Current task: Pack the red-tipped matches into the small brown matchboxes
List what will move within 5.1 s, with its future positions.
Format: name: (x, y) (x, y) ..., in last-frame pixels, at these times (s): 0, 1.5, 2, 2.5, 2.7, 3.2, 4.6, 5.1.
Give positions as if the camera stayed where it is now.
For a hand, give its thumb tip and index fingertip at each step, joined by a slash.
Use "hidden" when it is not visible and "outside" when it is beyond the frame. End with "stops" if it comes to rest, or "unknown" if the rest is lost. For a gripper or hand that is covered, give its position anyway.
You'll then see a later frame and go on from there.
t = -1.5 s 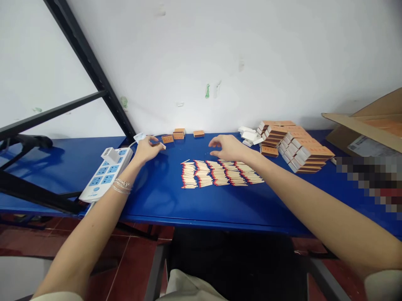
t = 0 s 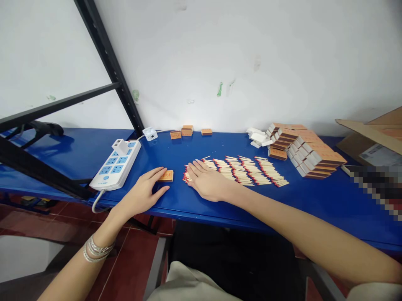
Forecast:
brown matchbox sleeve: (166, 176) (162, 186) (168, 193) (172, 192) (172, 189) (164, 191) hidden (161, 184)
bunch of red-tipped matches: (188, 176) (183, 181) (181, 180) (182, 180) (181, 179) (178, 176) hidden hidden
left hand: (169, 187)/(168, 169) (165, 192)/(166, 180) (173, 200)/(172, 189) (176, 197)/(176, 185) (174, 195)/(176, 183) (168, 195)/(167, 184) (246, 136)/(244, 130) (255, 131)/(259, 125)
right hand: (188, 183)/(187, 168) (183, 187)/(183, 180) (182, 179)/(182, 179) (185, 187)/(179, 177) (184, 182)/(180, 181) (180, 175)/(177, 176) unknown

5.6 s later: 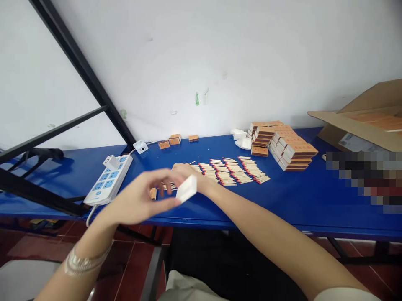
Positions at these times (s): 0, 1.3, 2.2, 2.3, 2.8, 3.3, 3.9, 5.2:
white matchbox tray: (187, 188) (184, 203) (183, 200) (182, 201) (182, 201) (181, 200) (182, 198) (184, 197)
bunch of red-tipped matches: (168, 186) (183, 202) (182, 199) (182, 199) (182, 200) (181, 199) (182, 197) (184, 196)
left hand: (184, 196)/(188, 183) (177, 208)/(174, 199) (177, 201)/(175, 197) (177, 202)/(175, 198) (176, 204)/(180, 197) (175, 204)/(178, 197) (174, 201)/(180, 196) (182, 202)/(181, 191)
right hand: (171, 177)/(169, 180) (185, 205)/(180, 197) (187, 198)/(182, 200) (186, 197)/(182, 199) (182, 199)/(180, 198) (183, 199)/(182, 201) (183, 198)/(181, 201) (188, 196)/(185, 194)

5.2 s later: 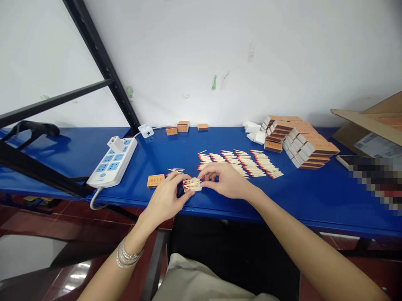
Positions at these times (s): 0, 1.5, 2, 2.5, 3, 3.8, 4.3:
left hand: (193, 190)/(192, 179) (186, 192)/(187, 186) (186, 185)/(190, 182) (186, 187)/(190, 182) (187, 191)/(189, 187) (170, 177)/(171, 169) (165, 174)/(167, 176)
right hand: (201, 184)/(197, 182) (195, 183)/(192, 182) (194, 184)/(189, 185) (193, 184)/(191, 184) (192, 186)/(187, 187) (179, 177)/(178, 170) (182, 178)/(178, 165)

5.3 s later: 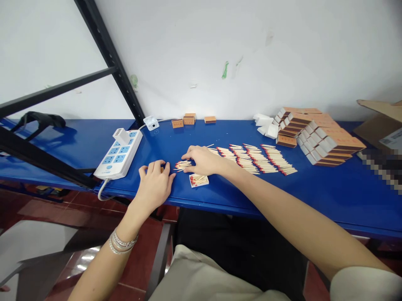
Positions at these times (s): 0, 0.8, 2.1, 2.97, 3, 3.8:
small bunch of red-tipped matches: (183, 166) (184, 166) (192, 164) (199, 177) stops
left hand: (173, 173)/(171, 165) (181, 176)/(179, 166) (186, 164)/(183, 165) (192, 178)/(190, 179) (192, 178)/(190, 179) (197, 191)/(189, 174)
right hand: (184, 170)/(182, 161) (184, 169)/(183, 166) (198, 163)/(196, 165) (204, 176)/(200, 177) (204, 176)/(200, 178) (216, 184)/(209, 181)

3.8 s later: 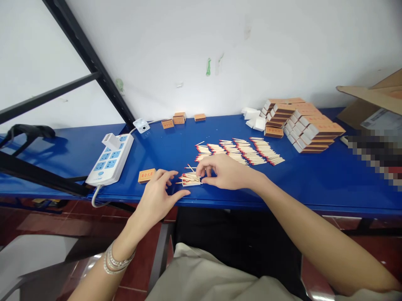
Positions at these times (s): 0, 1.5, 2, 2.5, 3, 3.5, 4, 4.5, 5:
brown matchbox sleeve: (147, 176) (147, 176) (147, 176) (147, 176) (147, 176) (147, 176) (147, 176) (148, 175) (160, 179)
left hand: (188, 189)/(180, 174) (186, 187)/(178, 176) (184, 185)/(182, 174) (186, 183)/(183, 173) (187, 186)/(182, 171) (177, 184)/(179, 184) (176, 183)/(180, 181) (153, 180)/(152, 164) (172, 187)/(171, 177)
right hand: (206, 181)/(199, 178) (199, 178)/(196, 181) (194, 181)/(194, 177) (192, 180)/(191, 178) (193, 167)/(191, 168) (189, 178)/(189, 179) (185, 179)/(185, 179) (184, 186)/(178, 182) (191, 182)/(183, 177)

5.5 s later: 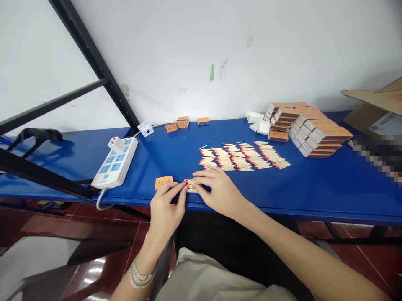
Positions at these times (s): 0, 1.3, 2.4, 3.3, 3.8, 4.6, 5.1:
left hand: (185, 188)/(187, 182) (189, 185)/(192, 180) (171, 189)/(172, 173) (196, 171)/(201, 177) (187, 180)/(192, 183) (176, 191)/(176, 176) (170, 191)/(174, 179)
right hand: (195, 181)/(190, 184) (197, 185)/(194, 187) (194, 188)/(190, 182) (199, 182)/(192, 186) (202, 181)/(199, 180) (202, 183)/(198, 186) (193, 197)/(185, 187)

